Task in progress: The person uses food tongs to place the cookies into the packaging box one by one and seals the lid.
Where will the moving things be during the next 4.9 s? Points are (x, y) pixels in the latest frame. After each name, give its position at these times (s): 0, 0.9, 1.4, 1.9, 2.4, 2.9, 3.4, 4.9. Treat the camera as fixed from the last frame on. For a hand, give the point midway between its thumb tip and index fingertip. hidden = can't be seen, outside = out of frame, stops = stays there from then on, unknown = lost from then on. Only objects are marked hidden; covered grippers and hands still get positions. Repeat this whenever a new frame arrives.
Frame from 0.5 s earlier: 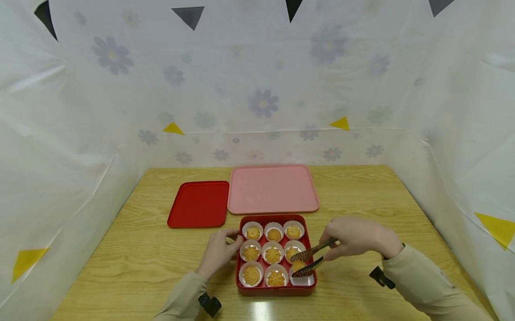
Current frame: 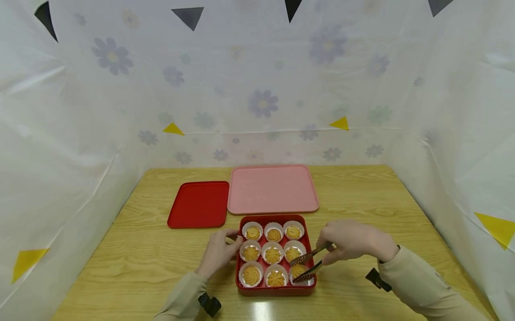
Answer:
metal food tongs: (314, 261) (314, 262) (312, 250) (313, 213) (327, 203) (337, 209) stops
right hand: (325, 265) (322, 264) (321, 253) (320, 218) (330, 207) (336, 215) (338, 221) (344, 228)

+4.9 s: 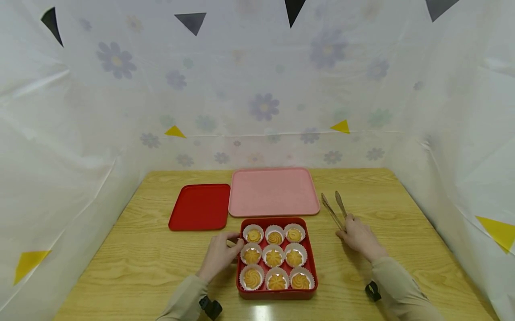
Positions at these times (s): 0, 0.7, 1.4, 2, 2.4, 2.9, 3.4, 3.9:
left hand: (245, 239) (245, 237) (200, 215) (173, 207) (175, 210) (174, 213) (169, 214) (168, 210)
right hand: (345, 231) (346, 220) (341, 207) (333, 213) (332, 216) stops

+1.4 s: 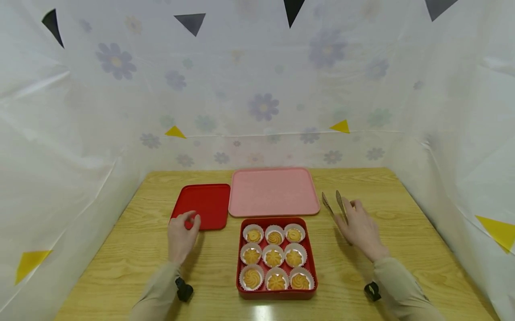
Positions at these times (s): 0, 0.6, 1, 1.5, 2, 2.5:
left hand: (200, 215) (173, 207) (176, 210) (174, 213) (170, 214) (169, 210)
right hand: (341, 207) (333, 213) (332, 216) stops

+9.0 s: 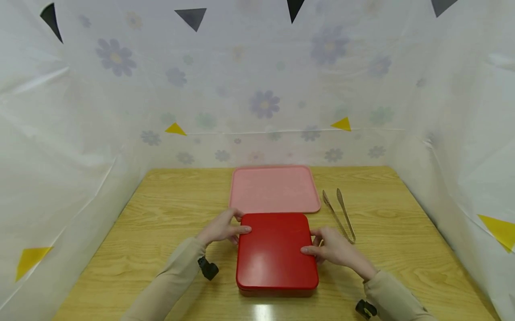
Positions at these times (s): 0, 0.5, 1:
right hand: (304, 250) (304, 244) (298, 219)

